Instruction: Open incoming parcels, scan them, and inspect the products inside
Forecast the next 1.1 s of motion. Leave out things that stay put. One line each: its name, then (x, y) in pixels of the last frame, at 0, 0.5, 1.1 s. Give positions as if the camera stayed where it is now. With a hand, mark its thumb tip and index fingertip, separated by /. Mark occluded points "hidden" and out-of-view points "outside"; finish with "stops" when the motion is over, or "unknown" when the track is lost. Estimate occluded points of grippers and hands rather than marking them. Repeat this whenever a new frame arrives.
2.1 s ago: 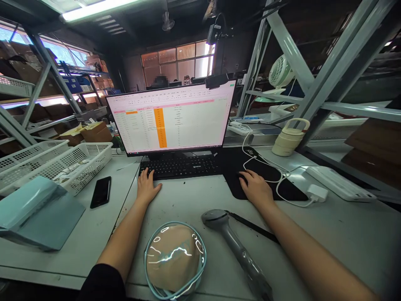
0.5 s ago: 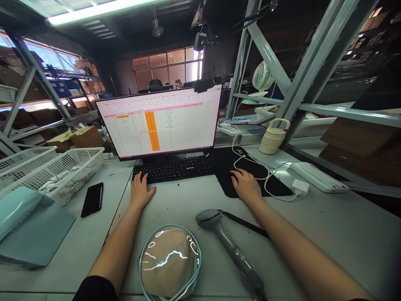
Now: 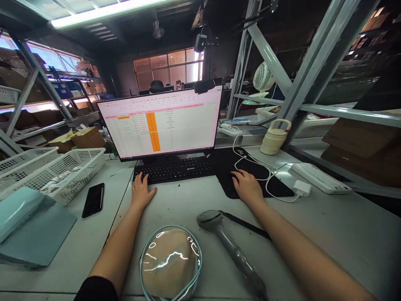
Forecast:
left hand: (154, 187)/(147, 175) (154, 187)/(147, 175) (143, 185)/(138, 173)

